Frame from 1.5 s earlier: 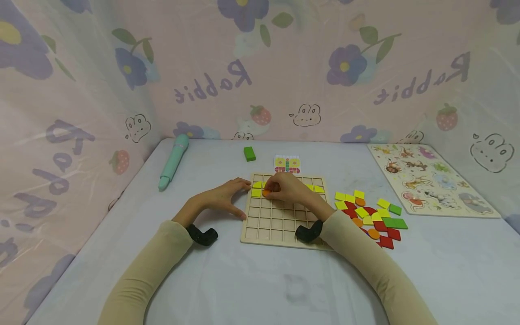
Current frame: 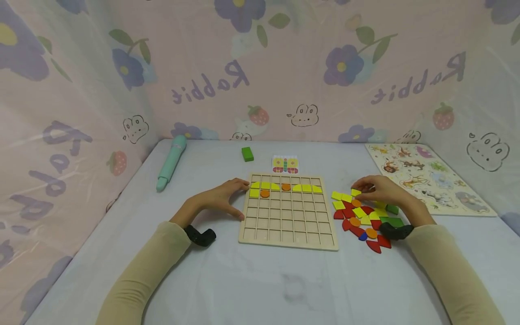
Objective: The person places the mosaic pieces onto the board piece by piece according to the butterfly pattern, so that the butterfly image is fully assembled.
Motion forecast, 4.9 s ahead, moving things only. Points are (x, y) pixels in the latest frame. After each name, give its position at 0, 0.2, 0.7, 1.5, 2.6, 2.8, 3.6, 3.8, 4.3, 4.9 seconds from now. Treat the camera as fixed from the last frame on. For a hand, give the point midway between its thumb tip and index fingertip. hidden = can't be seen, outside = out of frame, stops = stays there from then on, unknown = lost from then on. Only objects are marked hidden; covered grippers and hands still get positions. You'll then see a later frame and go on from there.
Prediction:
yellow square mosaic piece: (356, 192) (353, 187) (295, 180) (275, 193) stops
green square mosaic piece: (392, 209) (392, 209) (392, 209) (392, 209) (392, 209) (392, 209) (393, 202) (368, 187) (292, 186) (287, 193)
right hand: (357, 194) (354, 189) (297, 183) (276, 194) (361, 190) (384, 198) (394, 205) (370, 190) (297, 188) (288, 195)

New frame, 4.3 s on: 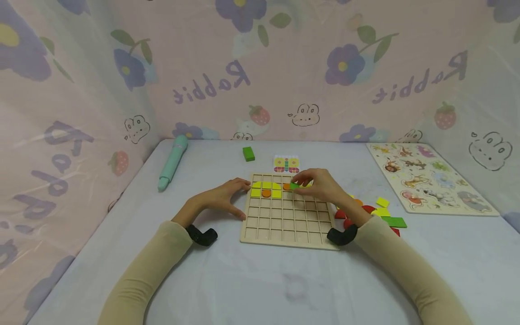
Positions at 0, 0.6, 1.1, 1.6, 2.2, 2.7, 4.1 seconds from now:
green square mosaic piece: (293, 186) (288, 193) stops
yellow square mosaic piece: (348, 197) (348, 197) (348, 197) (348, 197) (348, 197) (347, 197) (298, 192)
right hand: (298, 188) (289, 195) (289, 196) (293, 192) (351, 189) (352, 197) (300, 194)

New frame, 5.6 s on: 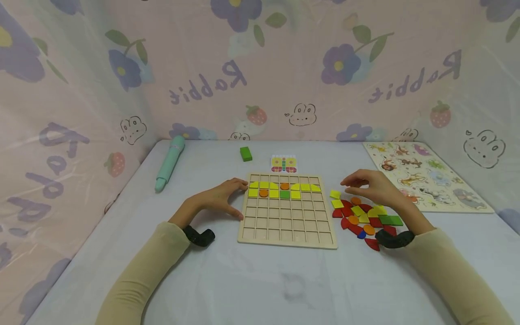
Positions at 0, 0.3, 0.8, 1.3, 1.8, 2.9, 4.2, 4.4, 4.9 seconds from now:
orange round mosaic piece: (355, 200) (355, 200) (355, 198) (353, 198) (341, 186) (305, 195) stops
yellow square mosaic piece: (335, 194) (335, 194) (335, 194) (335, 194) (335, 194) hidden (333, 189) (320, 185) (317, 194)
right hand: (347, 188) (358, 196) (357, 198) (353, 199) (342, 189) (307, 198) (334, 190) (323, 188) (319, 196)

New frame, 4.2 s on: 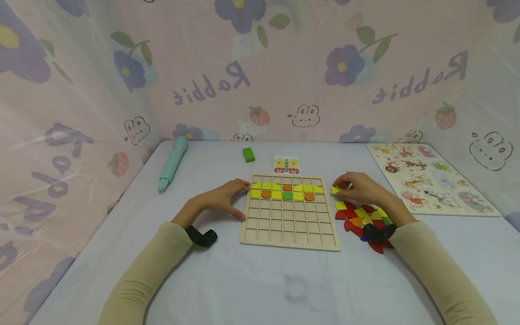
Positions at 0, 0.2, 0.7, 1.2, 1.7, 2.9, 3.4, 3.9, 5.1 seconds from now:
yellow square mosaic piece: (336, 190) (322, 186) (320, 196) stops
yellow quarter-circle mosaic piece: (376, 216) (376, 216) (376, 216) (376, 216) (376, 216) (376, 213) (372, 203) (371, 201) (255, 200)
right hand: (338, 192) (326, 190) (322, 198) (322, 198) (340, 191) (378, 214) (372, 206) (371, 203) (254, 203)

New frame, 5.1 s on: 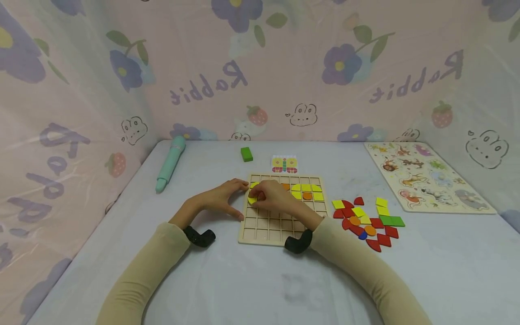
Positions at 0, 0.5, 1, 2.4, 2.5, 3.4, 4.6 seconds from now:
yellow square mosaic piece: (338, 204) (338, 204) (338, 204) (338, 200) (338, 199) (263, 196) (263, 201)
right hand: (252, 202) (253, 203) (255, 198) (342, 200) (342, 200) (265, 198) (276, 191)

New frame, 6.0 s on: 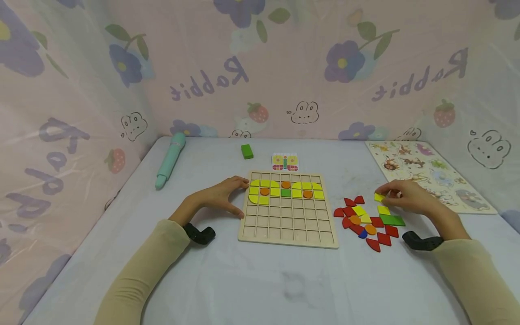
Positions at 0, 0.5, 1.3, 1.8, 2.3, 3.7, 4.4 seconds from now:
yellow square mosaic piece: (379, 197) (363, 183) (274, 198) stops
green square mosaic piece: (387, 219) (387, 219) (387, 219) (387, 219) hidden (333, 189) (287, 200)
right hand: (383, 200) (366, 187) (277, 200) (276, 202) (310, 197) (337, 192) (288, 203)

